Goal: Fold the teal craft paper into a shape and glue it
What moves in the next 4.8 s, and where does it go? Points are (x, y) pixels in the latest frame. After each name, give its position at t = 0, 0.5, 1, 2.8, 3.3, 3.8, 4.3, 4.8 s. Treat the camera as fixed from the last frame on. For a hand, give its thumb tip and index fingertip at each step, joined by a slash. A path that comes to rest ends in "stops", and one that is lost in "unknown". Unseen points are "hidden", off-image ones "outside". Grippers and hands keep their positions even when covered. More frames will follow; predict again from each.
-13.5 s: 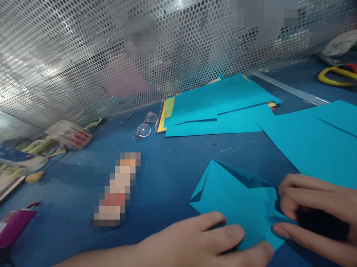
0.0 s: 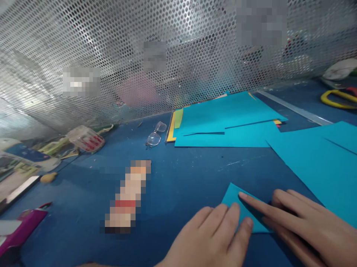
left hand: (243, 234)/(243, 220) (270, 254)/(266, 194) outside/(250, 217) (241, 240)/(240, 225) (236, 238)/(245, 224) outside/(248, 206) outside/(245, 197) outside/(243, 198)

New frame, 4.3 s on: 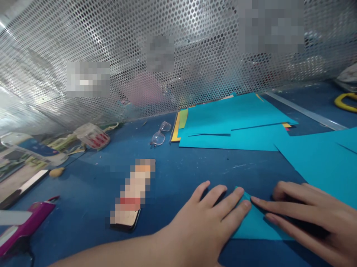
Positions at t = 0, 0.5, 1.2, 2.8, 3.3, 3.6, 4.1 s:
left hand: outside/(251, 201) outside/(249, 202) (232, 220)/(242, 194) (232, 212)/(232, 224) (228, 212)/(229, 220) (238, 211)/(231, 222) (227, 211)/(232, 228)
right hand: (275, 217)/(250, 199) (271, 218)/(248, 192) unknown

